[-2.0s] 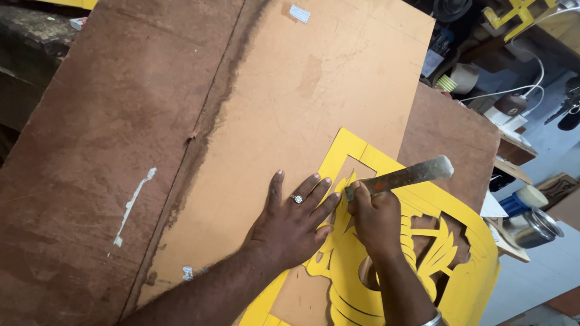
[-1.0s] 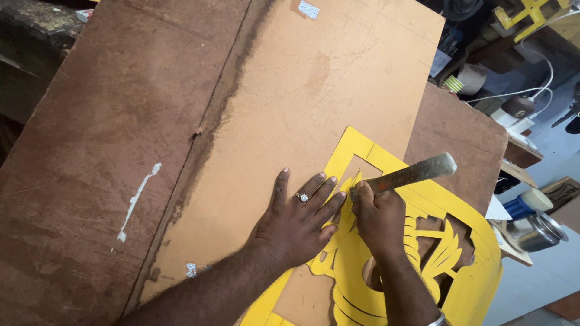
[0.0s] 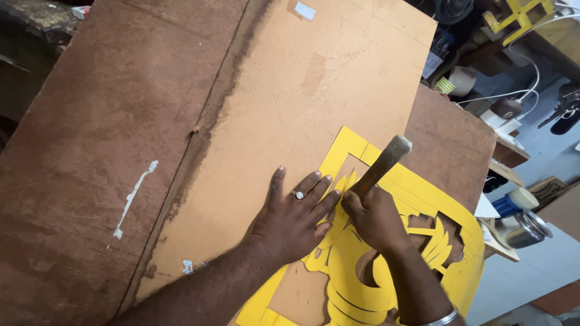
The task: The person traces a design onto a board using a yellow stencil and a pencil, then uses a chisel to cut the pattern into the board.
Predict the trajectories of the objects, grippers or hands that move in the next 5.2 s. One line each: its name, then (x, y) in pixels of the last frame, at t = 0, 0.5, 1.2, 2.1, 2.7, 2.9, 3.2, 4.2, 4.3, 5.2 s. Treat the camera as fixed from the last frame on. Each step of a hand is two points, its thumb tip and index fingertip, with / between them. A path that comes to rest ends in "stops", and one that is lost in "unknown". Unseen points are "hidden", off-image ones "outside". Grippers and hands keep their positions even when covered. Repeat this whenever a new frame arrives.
flat metal chisel blade: (378, 169) (401, 175) (396, 175) (404, 182) (397, 169) (382, 161) (379, 169) (390, 182) (390, 185) (412, 215)
left hand: (325, 226)/(332, 190) (325, 224)/(332, 189) (326, 224)/(332, 189) (327, 221)/(334, 185) (331, 222)/(339, 185) (330, 222)/(336, 186) (331, 221)/(337, 186) (343, 207)/(341, 183) (344, 204)/(342, 183) (344, 205)/(348, 199)
right hand: (346, 193)/(348, 202) (359, 181)/(353, 208) (356, 179)/(350, 204) (357, 187)/(352, 206) (358, 175)/(354, 193) (354, 179)/(355, 192) (351, 188)/(351, 199) (357, 188)/(352, 198) (358, 189)/(353, 198) (371, 205)/(363, 203)

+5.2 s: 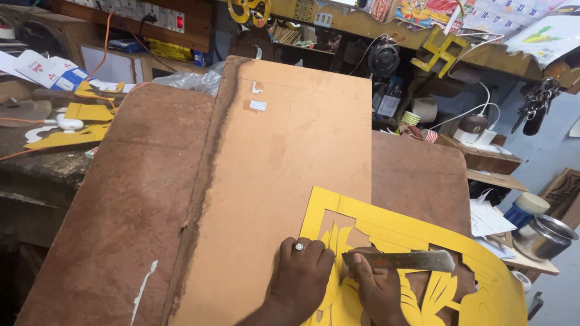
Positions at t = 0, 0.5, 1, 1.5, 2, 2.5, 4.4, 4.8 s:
left hand: (324, 267)/(325, 261) (324, 269)/(324, 264) (325, 267)/(324, 260) (318, 264)/(312, 265) outside/(320, 303) (330, 293)/(324, 251) outside/(297, 311) outside/(297, 325)

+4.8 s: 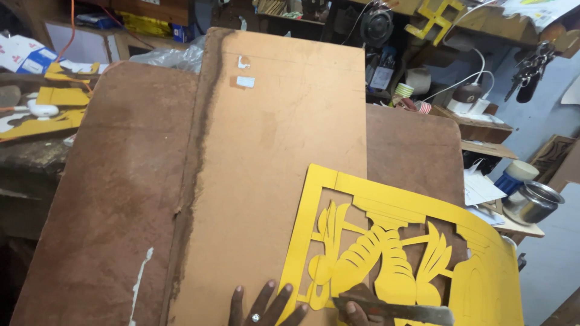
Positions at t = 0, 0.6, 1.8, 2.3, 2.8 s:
yellow cut-out stencil sheet: (392, 277) (387, 273) (392, 279) (394, 285) (396, 289)
left hand: (295, 319)/(298, 298) outside outside unknown

